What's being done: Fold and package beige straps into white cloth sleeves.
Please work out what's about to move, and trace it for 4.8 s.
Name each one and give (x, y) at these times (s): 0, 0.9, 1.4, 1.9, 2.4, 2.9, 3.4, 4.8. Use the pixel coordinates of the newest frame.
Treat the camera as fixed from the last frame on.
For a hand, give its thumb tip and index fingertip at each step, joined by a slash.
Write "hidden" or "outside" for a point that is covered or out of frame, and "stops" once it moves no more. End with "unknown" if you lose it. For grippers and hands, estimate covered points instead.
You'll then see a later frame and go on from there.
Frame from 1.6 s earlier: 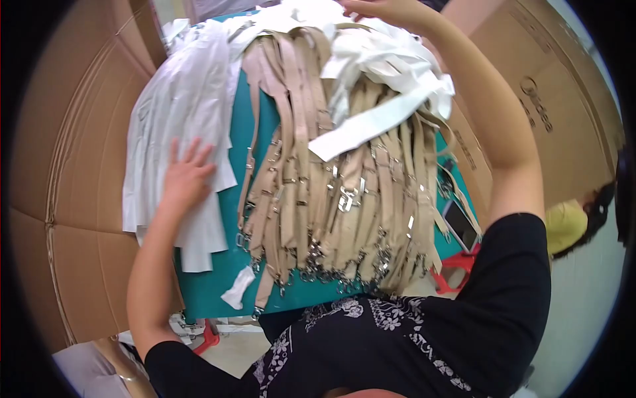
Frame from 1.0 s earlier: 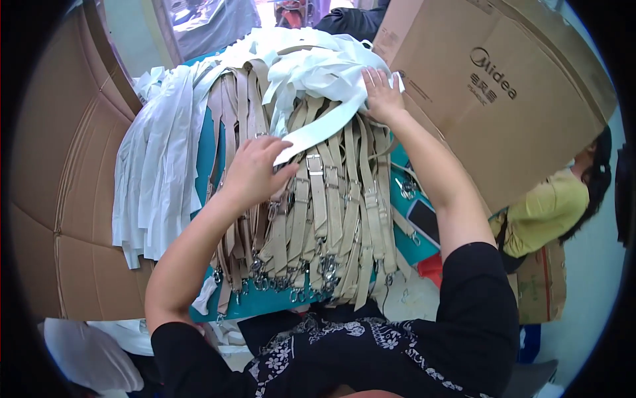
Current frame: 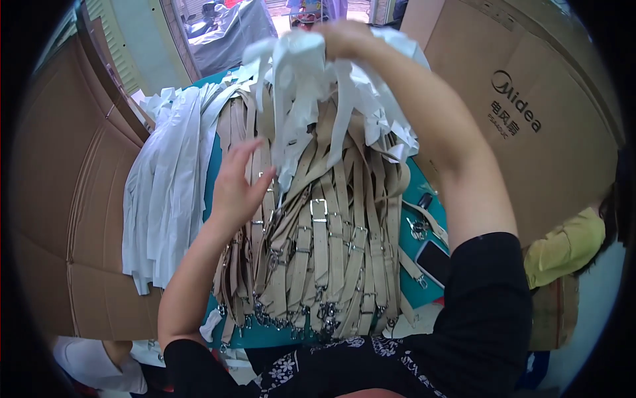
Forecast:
bundle of white cloth sleeves: (303, 80) (302, 55) (158, 256) outside (301, 369) (263, 367) (292, 364) (299, 367)
left hand: (271, 172)/(260, 143) outside unknown

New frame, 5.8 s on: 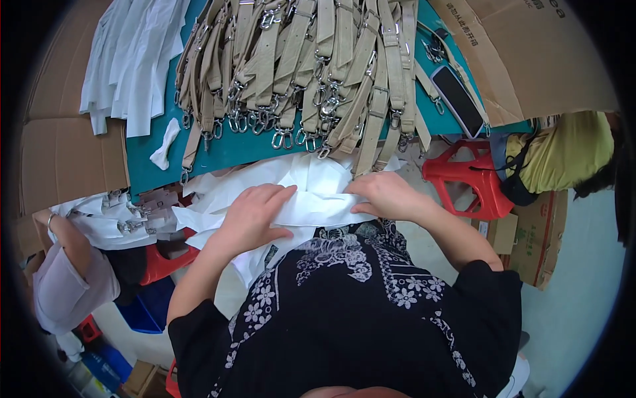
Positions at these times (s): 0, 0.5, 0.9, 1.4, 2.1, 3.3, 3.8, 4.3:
bundle of white cloth sleeves: (288, 199) (273, 202) (284, 214) stops
white cloth sleeve: (313, 204) (288, 192) (272, 180) (281, 164) (328, 215) (315, 178) (312, 181) (302, 175)
beige strap with metal clasps: hidden hidden hidden hidden (405, 63) (367, 44) (333, 35) (317, 42)
left hand: (283, 226)/(286, 191) (283, 214)/(292, 221) (239, 177)/(222, 176) (181, 197)/(174, 195) (296, 225)/(294, 191) (298, 170)/(292, 167) (295, 175)/(290, 171) (278, 151)/(287, 146)
right hand: (354, 211)/(355, 193) (320, 195)/(320, 183) (316, 192)/(312, 173) (319, 147)/(312, 142) (285, 202)/(280, 183) (372, 72)/(361, 75) (331, 90)/(329, 95) (299, 142)/(302, 140)

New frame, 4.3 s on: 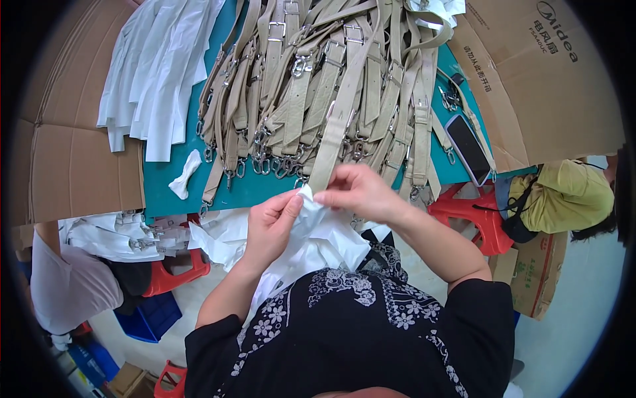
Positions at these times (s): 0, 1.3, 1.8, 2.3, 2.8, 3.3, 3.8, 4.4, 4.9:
white cloth sleeve: (320, 224) (279, 226) (275, 220) (277, 217) (266, 210) (264, 216) (259, 218) (254, 232) (258, 231)
beige strap with metal clasps: (345, 99) (326, 92) (335, 89) (329, 85) (319, 89) (310, 91) (299, 117) (305, 136) (313, 166)
left hand: (299, 200)/(306, 193) (255, 212)/(262, 209) (257, 210)/(257, 211) (261, 204)/(264, 209) (247, 198)/(250, 202) (248, 195)/(253, 202) (243, 204)/(248, 211) (247, 205)/(250, 197) (256, 196)/(261, 189)
right hand: (319, 194)/(321, 191) (298, 172)/(296, 170) (306, 172)/(303, 165) (298, 176)/(298, 178) (283, 174)/(289, 177) (275, 195)/(277, 193) (291, 156)/(288, 147) (278, 192)/(273, 183) (278, 197)/(279, 185)

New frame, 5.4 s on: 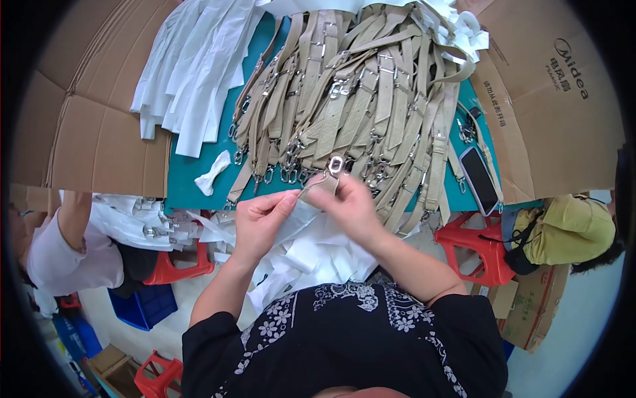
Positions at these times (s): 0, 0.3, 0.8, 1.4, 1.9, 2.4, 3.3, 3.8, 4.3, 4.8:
white cloth sleeve: (294, 224) (273, 229) (260, 248) (265, 266) (279, 259) (277, 251) (361, 284) (339, 285) stops
beige strap with metal clasps: (323, 182) (307, 202) (314, 208) (303, 222) (301, 212) (309, 208) hidden hidden hidden hidden
white cloth sleeve: hidden hidden hidden hidden hidden hidden (314, 249) (314, 249) (330, 244) (347, 239)
left hand: (292, 200)/(296, 192) (288, 198)/(292, 191) (294, 217)/(294, 206) (279, 234)/(275, 225) (278, 227)/(288, 220) (284, 233)/(292, 222) (268, 297)/(258, 295) (286, 225)/(283, 222) (232, 187)/(220, 184) (325, 229)/(326, 218)
right hand: (314, 194)/(312, 190) (315, 192)/(311, 195) (318, 194)/(322, 194) (309, 201)/(297, 211) (310, 196)/(313, 203) (298, 216)/(304, 214) (471, 263)/(471, 260) (360, 250)/(376, 247) (358, 252)/(360, 246) (374, 241)/(376, 228)

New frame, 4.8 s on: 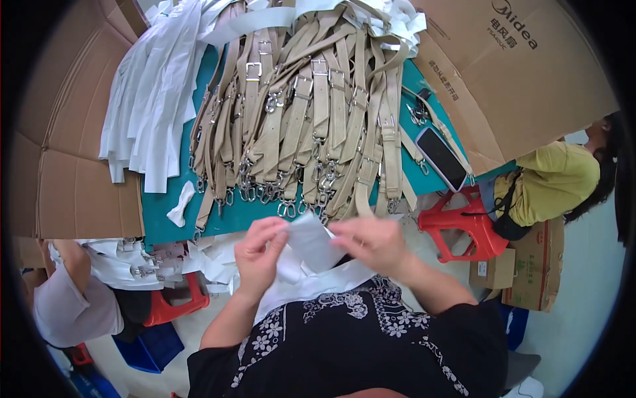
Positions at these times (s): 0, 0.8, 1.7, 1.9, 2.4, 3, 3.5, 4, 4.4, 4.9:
white cloth sleeve: (313, 244) (291, 229) (312, 253) (311, 251) (312, 252) (316, 251) (315, 243) (308, 217) (313, 223) (306, 142)
beige strap with metal clasps: hidden (285, 103) (303, 117) (305, 121) (337, 133) (344, 130) (323, 130) (327, 122) (340, 121) (392, 11)
left hand: (287, 238)/(286, 227) (254, 216)/(260, 213) (303, 246)/(303, 240) (306, 252)/(306, 246) (298, 241)/(298, 235) (301, 239)/(300, 234) (299, 217)/(304, 207) (295, 185)/(304, 179) (307, 196)/(312, 186) (327, 37)/(321, 37)
right hand: (336, 240)/(336, 227) (266, 69)/(289, 64) (304, 156)/(304, 166) (292, 157)/(307, 165) (328, 161)/(326, 161) (331, 165)/(336, 165) (312, 202)/(320, 198) (316, 180)/(319, 190) (326, 166)/(318, 171) outside/(365, 7)

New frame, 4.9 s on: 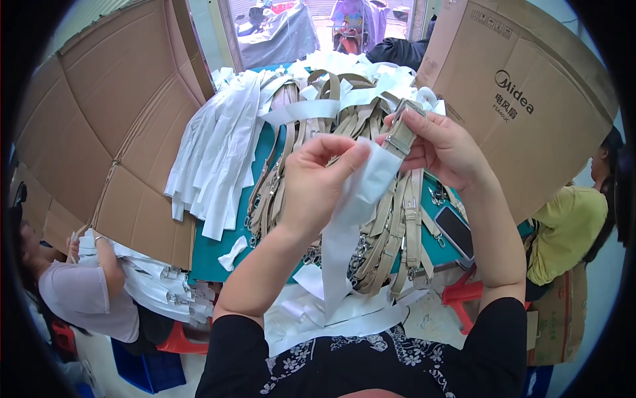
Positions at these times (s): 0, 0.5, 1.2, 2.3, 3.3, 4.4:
white cloth sleeve: (348, 219) (394, 172) (290, 285) (330, 289) (324, 287) (264, 267)
beige strap with metal clasps: (403, 131) (440, 62) (411, 163) (368, 208) (352, 206) (325, 190)
left hand: (364, 154)/(360, 152) (378, 159)/(400, 143) (158, 340)/(143, 319) (316, 263)/(314, 261) (301, 258)/(300, 258) (254, 228)/(258, 230)
right hand: (410, 112)/(388, 128) (443, 58)/(423, 59) (378, 187)/(371, 180) (342, 259)/(341, 250) (330, 244)/(325, 241) (285, 207)/(280, 213)

